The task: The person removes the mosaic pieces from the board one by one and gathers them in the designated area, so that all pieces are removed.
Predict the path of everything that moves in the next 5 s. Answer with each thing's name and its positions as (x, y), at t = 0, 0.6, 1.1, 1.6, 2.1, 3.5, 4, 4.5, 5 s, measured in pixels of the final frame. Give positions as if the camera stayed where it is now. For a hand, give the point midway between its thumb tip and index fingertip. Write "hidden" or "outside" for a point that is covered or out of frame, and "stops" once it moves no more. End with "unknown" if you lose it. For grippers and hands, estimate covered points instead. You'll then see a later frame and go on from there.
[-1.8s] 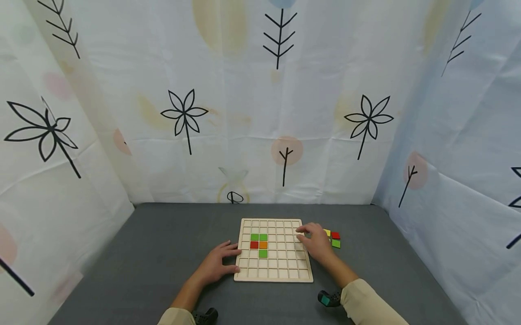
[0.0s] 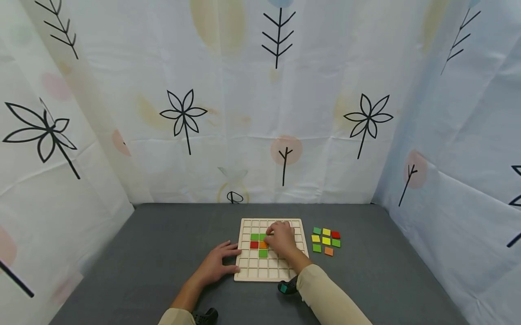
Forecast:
green square mosaic tile: (263, 237) (263, 237) (262, 236) (269, 235) (286, 234) (342, 252) stops
right hand: (264, 237) (262, 236) (259, 237) (266, 236) (283, 234) (342, 252) (341, 254) (340, 253) (331, 244)

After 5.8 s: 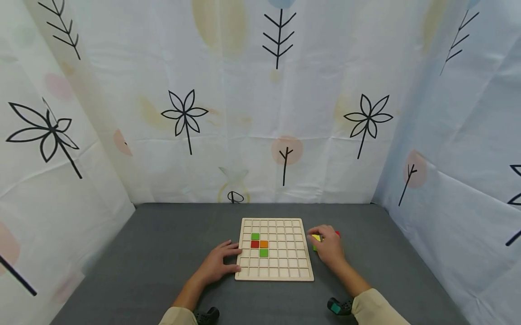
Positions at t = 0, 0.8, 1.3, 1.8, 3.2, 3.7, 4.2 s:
orange square mosaic tile: (264, 245) (264, 245) (264, 245) (264, 245) (264, 243) (272, 242) (283, 244)
right hand: (308, 237) (284, 241) (269, 243) (263, 245) (260, 244) (268, 243) (280, 245)

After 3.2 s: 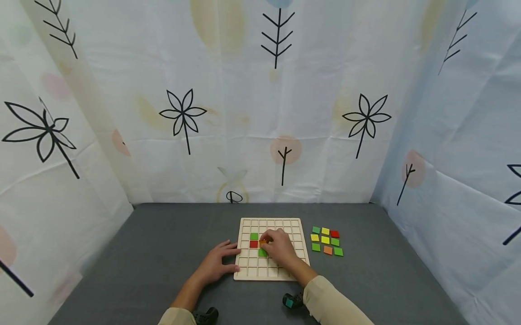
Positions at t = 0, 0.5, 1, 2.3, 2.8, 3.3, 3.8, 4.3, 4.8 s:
orange square mosaic tile: (263, 243) (270, 242) (281, 243) (314, 255) stops
right hand: (259, 244) (267, 243) (279, 245) (313, 257) (314, 258) (313, 254) (299, 247) (280, 247) (266, 250)

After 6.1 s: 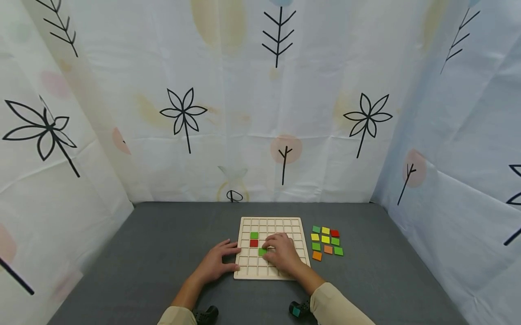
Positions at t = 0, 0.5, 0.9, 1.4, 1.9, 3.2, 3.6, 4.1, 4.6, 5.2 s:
green square mosaic tile: (262, 252) (262, 252) (262, 252) (266, 252) (278, 252) (321, 258) (326, 259) stops
right hand: (261, 254) (262, 254) (261, 253) (263, 251) (277, 253) (321, 259) (327, 259) (329, 260) (328, 259) (319, 249)

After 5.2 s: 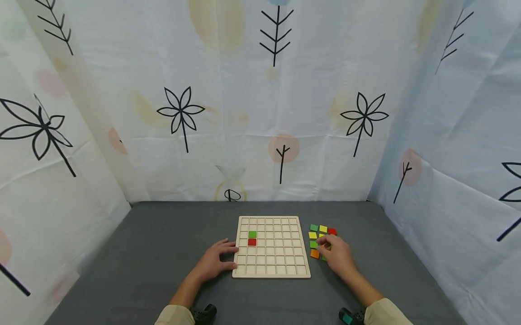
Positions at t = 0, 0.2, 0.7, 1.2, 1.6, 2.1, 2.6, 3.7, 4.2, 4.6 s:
right hand: (317, 248) (311, 244) (296, 238) (275, 239) (266, 236) (260, 234) (253, 235) stops

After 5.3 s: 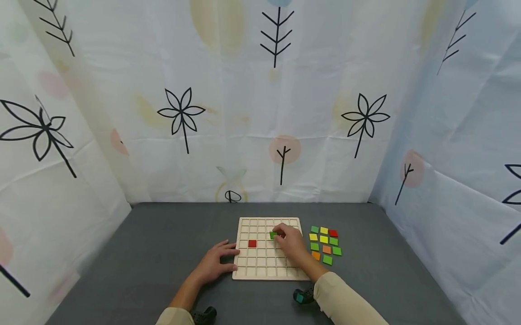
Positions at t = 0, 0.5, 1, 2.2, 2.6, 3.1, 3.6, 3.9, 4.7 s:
green square mosaic tile: (274, 235) (290, 231) (306, 226) (340, 250) (340, 258) (338, 258) (338, 258) (337, 260) hidden
right hand: (272, 236) (289, 232) (305, 229) (341, 251) (342, 259) (341, 260) (340, 260) (336, 253) (303, 240)

